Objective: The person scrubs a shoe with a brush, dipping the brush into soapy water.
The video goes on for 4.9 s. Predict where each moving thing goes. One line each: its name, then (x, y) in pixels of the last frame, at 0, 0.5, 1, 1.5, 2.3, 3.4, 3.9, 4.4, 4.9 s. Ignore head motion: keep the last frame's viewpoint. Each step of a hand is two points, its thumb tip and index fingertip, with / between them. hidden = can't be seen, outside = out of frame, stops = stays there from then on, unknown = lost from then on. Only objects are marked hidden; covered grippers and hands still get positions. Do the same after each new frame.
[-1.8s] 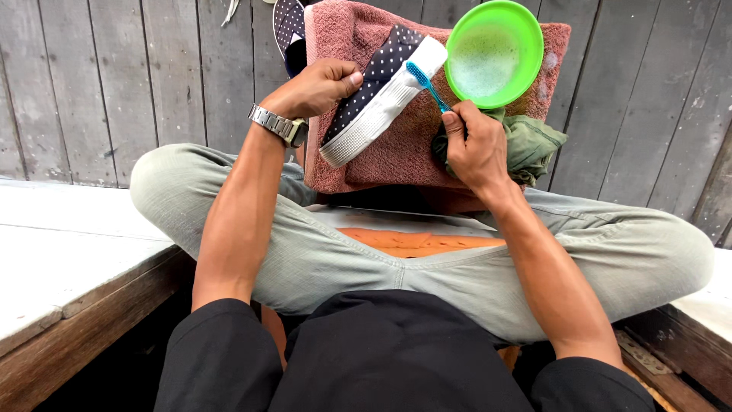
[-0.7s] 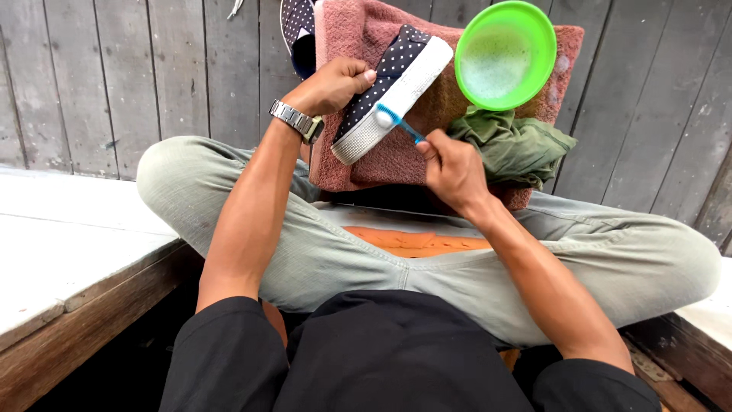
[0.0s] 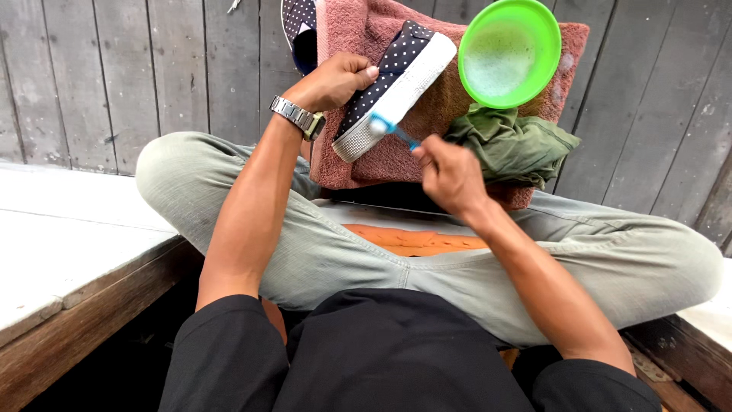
blue toothbrush: (403, 136) (425, 115) (434, 112) (405, 139) (394, 147) (393, 148) (401, 138) (428, 113) (403, 134)
right hand: (420, 153)/(424, 160) (438, 135)/(439, 140) (445, 127)/(457, 138) (424, 158)/(425, 159) (412, 160)/(424, 167) (408, 162)/(417, 169) (422, 152)/(422, 157) (439, 129)/(451, 140) (429, 156)/(419, 155)

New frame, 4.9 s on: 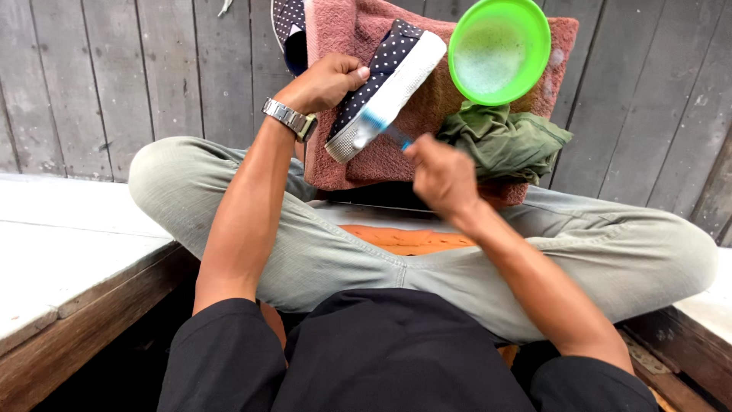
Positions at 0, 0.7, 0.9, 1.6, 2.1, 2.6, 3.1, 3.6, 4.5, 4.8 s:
navy polka-dot shoe with white sole: (384, 89) (384, 91) (385, 89) (385, 90) (384, 91) (392, 94) (383, 74) (377, 68) stops
blue toothbrush: (396, 134) (426, 107) (397, 134) (396, 135) (518, 53) (497, 83) (529, 68) (507, 98) (485, 108) (451, 104)
left hand: (369, 71)/(346, 84) (369, 71)/(346, 85) (370, 71)/(346, 84) (369, 72)/(345, 83) (370, 72)/(348, 86) (384, 80)/(361, 99) (370, 39)/(373, 68) (355, 30)/(349, 62) (357, 24)/(346, 56) (357, 24)/(366, 55)
right hand: (422, 155)/(412, 155) (439, 128)/(439, 135) (424, 153)/(412, 153) (427, 152)/(411, 151) (529, 78)/(543, 86) (518, 90)/(523, 110) (543, 79)/(539, 108) (531, 105)/(519, 130) (497, 105)/(485, 125) (464, 124)/(455, 125)

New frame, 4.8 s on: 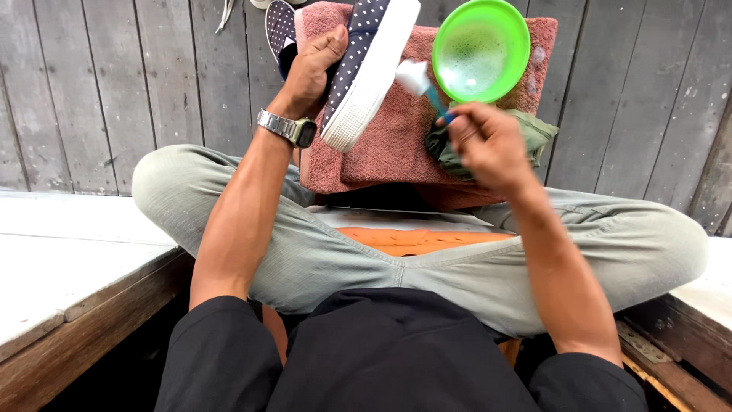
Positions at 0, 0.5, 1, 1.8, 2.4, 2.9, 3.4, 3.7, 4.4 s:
navy polka-dot shoe with white sole: (368, 69) (374, 83) stops
blue toothbrush: (436, 103) (395, 138) (403, 122) (419, 103) (394, 135) (395, 136) (384, 148) (443, 92) (412, 91)
left hand: (343, 31)/(353, 60) (358, 42)/(364, 67) (354, 38)/(369, 61) (354, 37)/(373, 54) (358, 41)/(364, 69) (359, 41)/(364, 69) (358, 42)/(361, 70) (354, 42)/(364, 68) (355, 45)/(363, 60)
right hand: (450, 121)/(442, 123) (411, 152)/(413, 141) (422, 138)/(422, 133) (433, 123)/(436, 123) (430, 146)/(413, 141) (422, 145)/(414, 138) (412, 149)/(408, 145) (451, 117)/(453, 120) (412, 111)/(411, 121)

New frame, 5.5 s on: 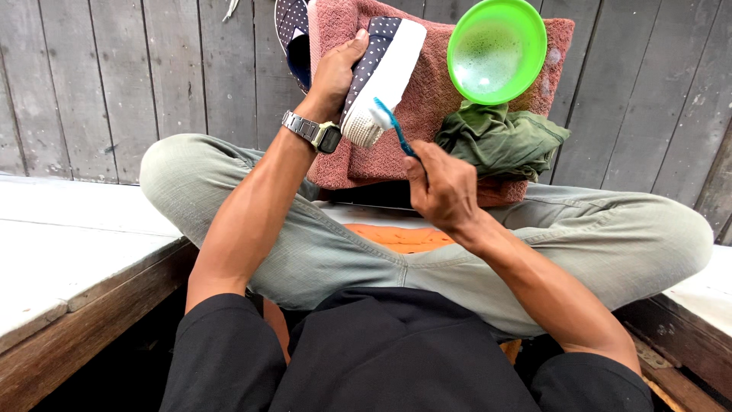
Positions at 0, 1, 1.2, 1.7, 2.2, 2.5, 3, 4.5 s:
blue toothbrush: (398, 130) (408, 129) (419, 119) (394, 149) (409, 134) stops
left hand: (366, 33)/(378, 44) (368, 33)/(374, 60) (370, 36)/(375, 62) (374, 32)/(380, 60) (377, 29)/(383, 58) (376, 29)/(382, 57) (375, 32)/(382, 60) (373, 28)/(378, 55)
right hand: (410, 161)/(410, 147) (434, 133)/(435, 127) (439, 122)/(447, 116) (421, 148)/(422, 150) (436, 137)/(438, 136) (436, 133)/(440, 128) (434, 131)/(443, 136) (441, 132)/(444, 130)

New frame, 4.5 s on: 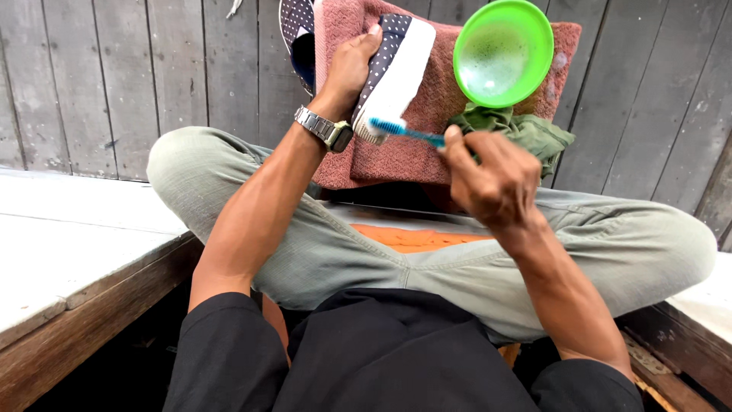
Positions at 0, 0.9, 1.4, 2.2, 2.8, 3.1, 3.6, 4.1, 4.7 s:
blue toothbrush: (420, 135) (415, 136) (444, 133) (430, 140) (426, 142) (424, 147) (427, 141) (435, 142) (437, 131)
left hand: (379, 29)/(384, 56) (390, 26)/(396, 55) (388, 22)/(396, 48) (387, 23)/(393, 50) (387, 25)/(394, 51) (386, 22)/(393, 51) (387, 22)/(391, 48) (386, 21)/(392, 46) (387, 23)/(391, 53)
right hand: (447, 135)/(450, 134) (447, 136)/(447, 141) (488, 133)/(478, 135) (455, 140)/(461, 146) (453, 143)/(458, 143) (450, 149)/(455, 149) (455, 146)/(460, 145) (461, 150)/(468, 146) (460, 141)/(466, 131)

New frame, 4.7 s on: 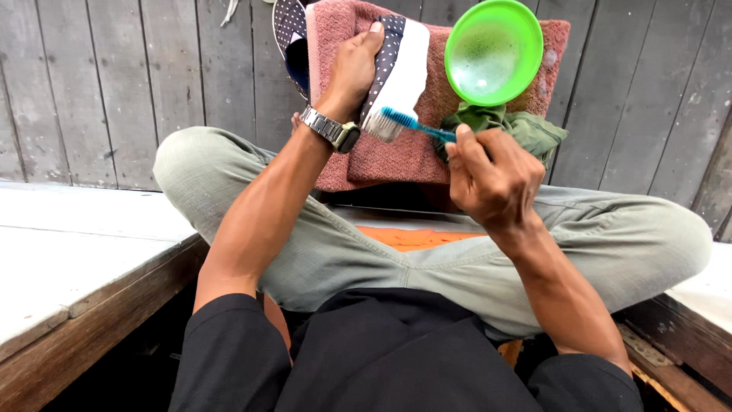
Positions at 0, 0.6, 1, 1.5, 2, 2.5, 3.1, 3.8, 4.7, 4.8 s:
navy polka-dot shoe with white sole: (393, 76) (392, 79) (391, 80) (385, 87) (382, 90) (377, 101) (371, 97) (373, 107) stops
blue toothbrush: (430, 130) (432, 126) (426, 124) (425, 119) (419, 118) (419, 113) (409, 120) (424, 106) (441, 95) (450, 90)
left hand: (378, 26)/(384, 55) (378, 28)/(382, 59) (380, 29)/(385, 59) (371, 43)/(378, 70) (369, 48)/(378, 73) (361, 73)/(364, 98) (355, 73)/(337, 95) (354, 81)/(345, 102) (359, 89)/(354, 107) (359, 91)/(361, 103)
right hand: (454, 140)/(459, 130) (454, 137)/(455, 130) (446, 137)/(449, 127) (440, 131)/(443, 127) (434, 130)/(436, 124) (433, 126)/(442, 126) (425, 132)/(431, 132) (431, 119)/(442, 119) (450, 110)/(456, 119) (458, 105)/(464, 114)

